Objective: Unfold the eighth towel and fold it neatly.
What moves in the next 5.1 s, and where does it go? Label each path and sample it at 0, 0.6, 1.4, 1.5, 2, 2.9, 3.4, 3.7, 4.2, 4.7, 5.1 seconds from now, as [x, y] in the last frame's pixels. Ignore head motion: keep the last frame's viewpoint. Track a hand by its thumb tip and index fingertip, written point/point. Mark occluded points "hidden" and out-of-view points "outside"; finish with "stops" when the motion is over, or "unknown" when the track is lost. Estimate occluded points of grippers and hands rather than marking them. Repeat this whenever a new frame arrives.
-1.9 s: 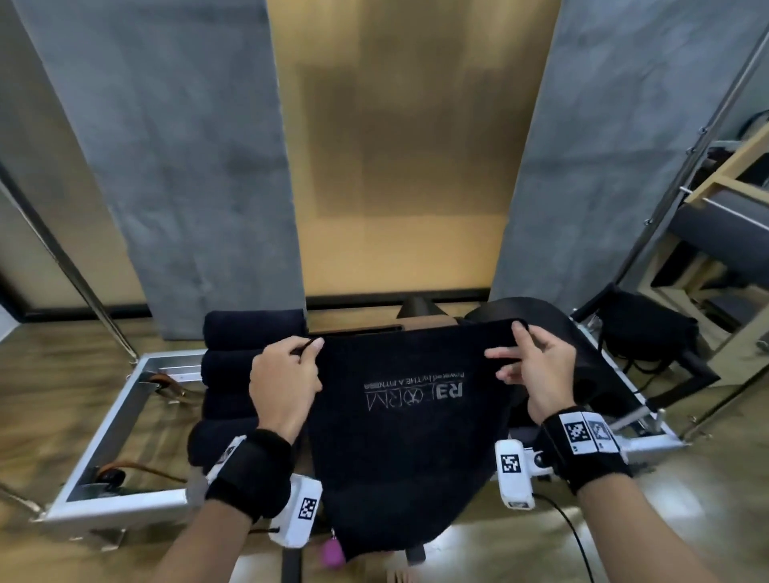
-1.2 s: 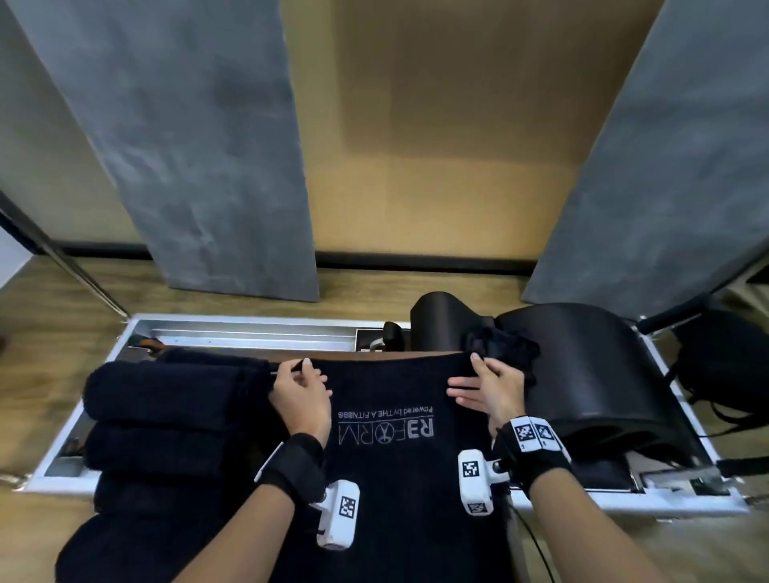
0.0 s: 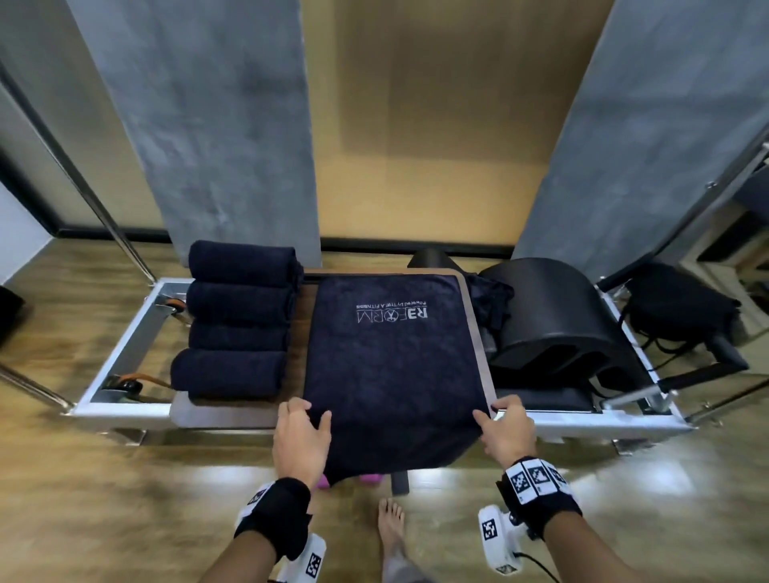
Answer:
dark navy towel with white logo: [394, 367] [395, 353] [392, 360] [390, 357] [389, 354] [391, 338] [397, 315] [401, 312] [395, 324] [401, 313] [390, 281]
left hand: [326, 413]/[312, 411] [347, 313]/[344, 321] [334, 359]/[330, 368] [327, 350]/[324, 358] [363, 410]/[350, 400] [339, 372]/[338, 365] [333, 281]/[337, 281] [329, 267]/[333, 269] [334, 282]/[330, 280] [341, 265]/[336, 271] [309, 242]/[301, 245]
right hand: [477, 414]/[491, 412] [445, 319]/[448, 325] [450, 363]/[456, 368] [456, 352]/[459, 357] [440, 398]/[439, 386] [473, 389]/[460, 380] [466, 283]/[466, 279] [455, 269]/[450, 267] [447, 281]/[447, 279] [467, 274]/[462, 269] [499, 242]/[498, 242]

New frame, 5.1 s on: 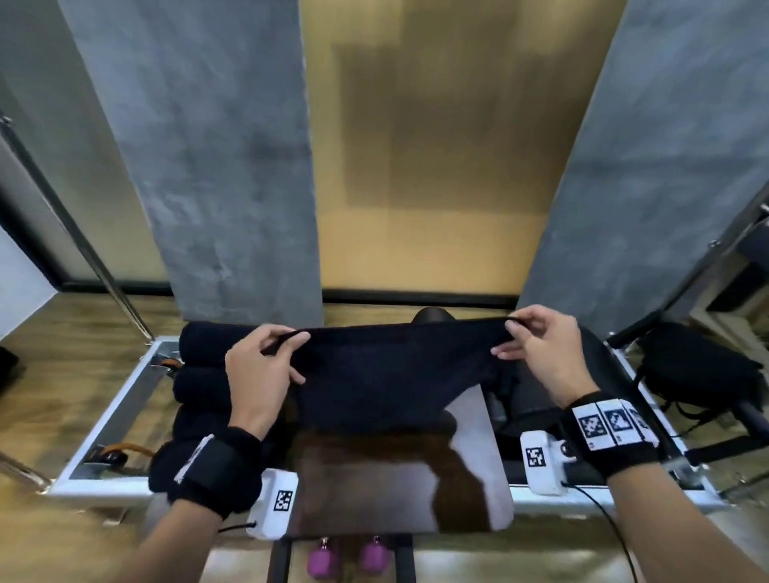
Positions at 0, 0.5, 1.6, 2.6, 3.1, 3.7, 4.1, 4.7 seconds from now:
dark navy towel with white logo: [390, 373] [395, 413] [392, 369] [392, 438] stops
left hand: [303, 332]/[295, 338] [256, 323]/[263, 323] [266, 307]/[274, 308] [379, 430]/[368, 414] [402, 438]/[400, 368] stops
right hand: [507, 328]/[505, 328] [547, 326]/[545, 323] [535, 306]/[533, 308] [477, 425]/[476, 431] [436, 384]/[437, 379] [440, 374]/[443, 373] [446, 368]/[442, 364] [451, 370]/[445, 370]

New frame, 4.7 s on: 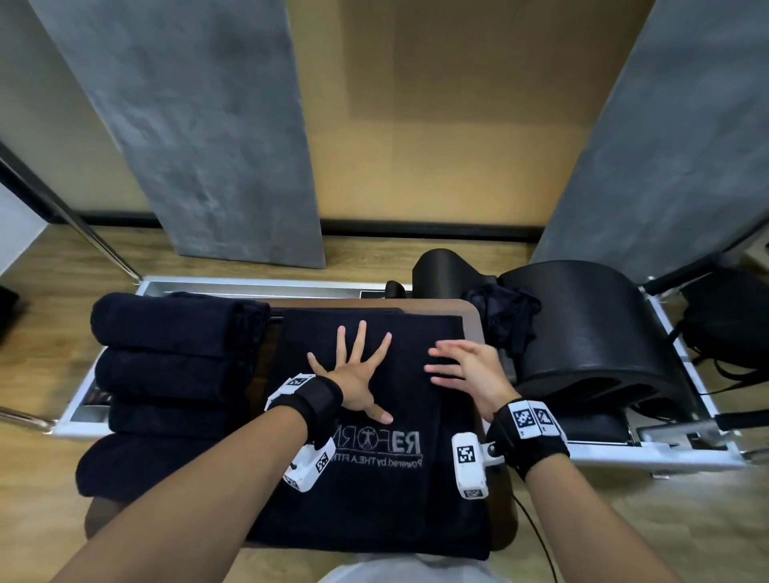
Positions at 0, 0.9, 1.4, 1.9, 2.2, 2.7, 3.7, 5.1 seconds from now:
dark navy towel with white logo: [375, 428] [365, 428] [356, 442] [370, 478] [378, 431] [381, 424] [360, 443] [361, 445]
left hand: [388, 428]/[388, 338] [360, 495]/[344, 442] [283, 541]/[303, 506] [290, 474]/[288, 475] [300, 382]/[306, 379] [383, 407]/[373, 417] [329, 561]/[340, 503] [323, 504]/[313, 498]
right hand: [449, 346]/[442, 345] [479, 457]/[486, 465] [461, 560]/[446, 536] [471, 476]/[465, 469] [468, 385]/[460, 371] [450, 385]/[436, 388] [392, 579]/[385, 524] [390, 538]/[386, 513]

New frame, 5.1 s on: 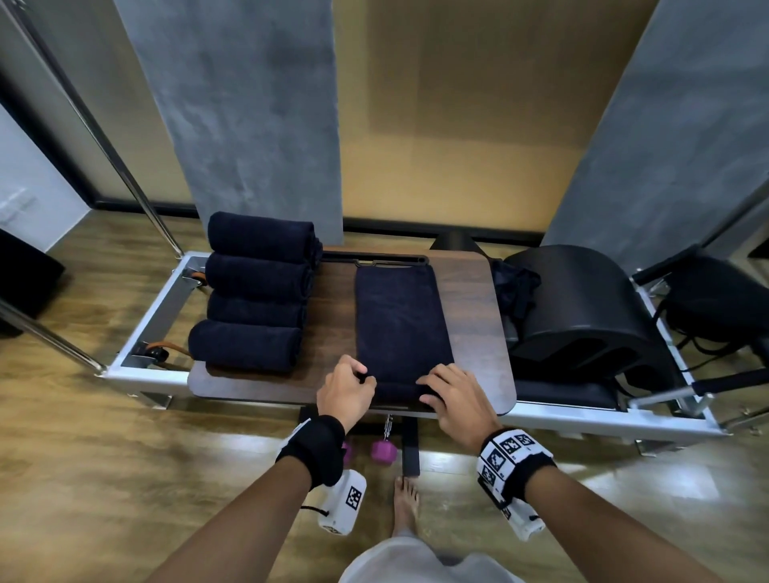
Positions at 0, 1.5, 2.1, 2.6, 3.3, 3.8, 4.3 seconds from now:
dark navy towel with white logo: [402, 333] [401, 332] [408, 328] [410, 330] [408, 322] [407, 315] [403, 317]
left hand: [372, 375]/[365, 370] [379, 351]/[377, 359] [386, 355]/[388, 340] [393, 347]/[387, 322] [376, 294]/[375, 298] [375, 269]/[370, 283] [389, 271]/[369, 288]
right hand: [423, 397]/[419, 384] [414, 375]/[423, 359] [415, 348]/[419, 337] [428, 340]/[429, 323] [435, 312]/[441, 306] [433, 292]/[440, 286] [430, 282]/[444, 293]

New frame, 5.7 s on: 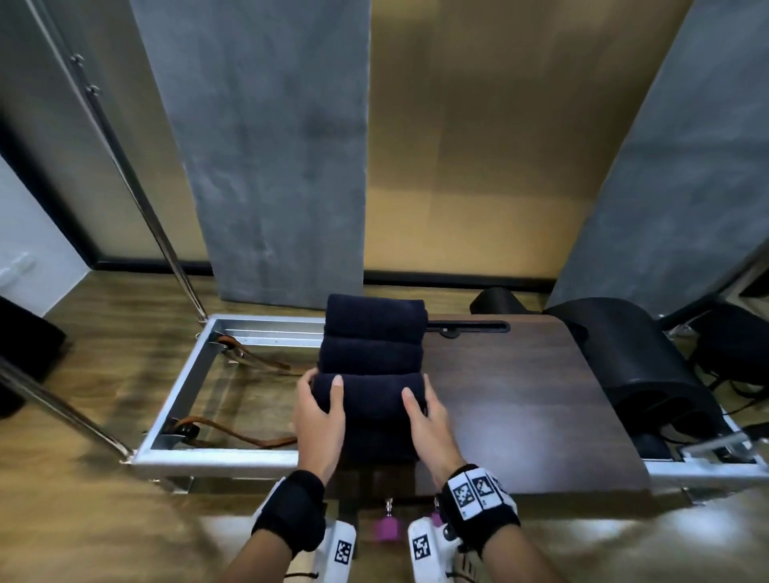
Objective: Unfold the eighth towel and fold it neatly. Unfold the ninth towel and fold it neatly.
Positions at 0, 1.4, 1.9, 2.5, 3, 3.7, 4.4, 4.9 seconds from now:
dark navy towel with white logo: [369, 397] [354, 391] stops
dark navy towel with white logo: [569, 341] [569, 341] [569, 341] [569, 341] [569, 330] [586, 324] outside outside
left hand: [338, 379]/[324, 368] [563, 414]/[559, 411] [757, 469]/[759, 472] [713, 393]/[720, 398] [588, 340]/[580, 345] [598, 323]/[594, 319] outside outside
right hand: [406, 390]/[416, 372] [577, 419]/[568, 409] outside/[760, 478] [765, 411]/[754, 410] [663, 343]/[660, 345] [669, 337]/[657, 335] outside outside

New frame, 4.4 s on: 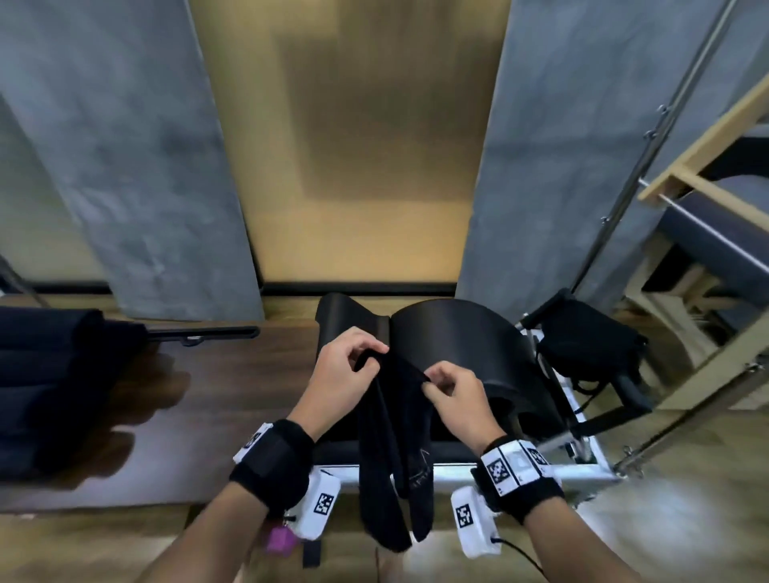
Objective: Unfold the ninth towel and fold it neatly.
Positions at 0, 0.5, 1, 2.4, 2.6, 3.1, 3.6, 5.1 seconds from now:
dark navy towel with white logo: [394, 445] [318, 546] outside outside outside outside [193, 408] [203, 424]
left hand: [370, 364]/[385, 354] [326, 456]/[303, 475] outside/[69, 580] outside outside outside [107, 309]/[117, 314] [93, 501]/[86, 491]
right hand: [424, 386]/[424, 387] [336, 446]/[345, 441] [81, 557]/[87, 548] outside outside [169, 430]/[171, 430] [284, 307]/[280, 309] [264, 486]/[269, 479]

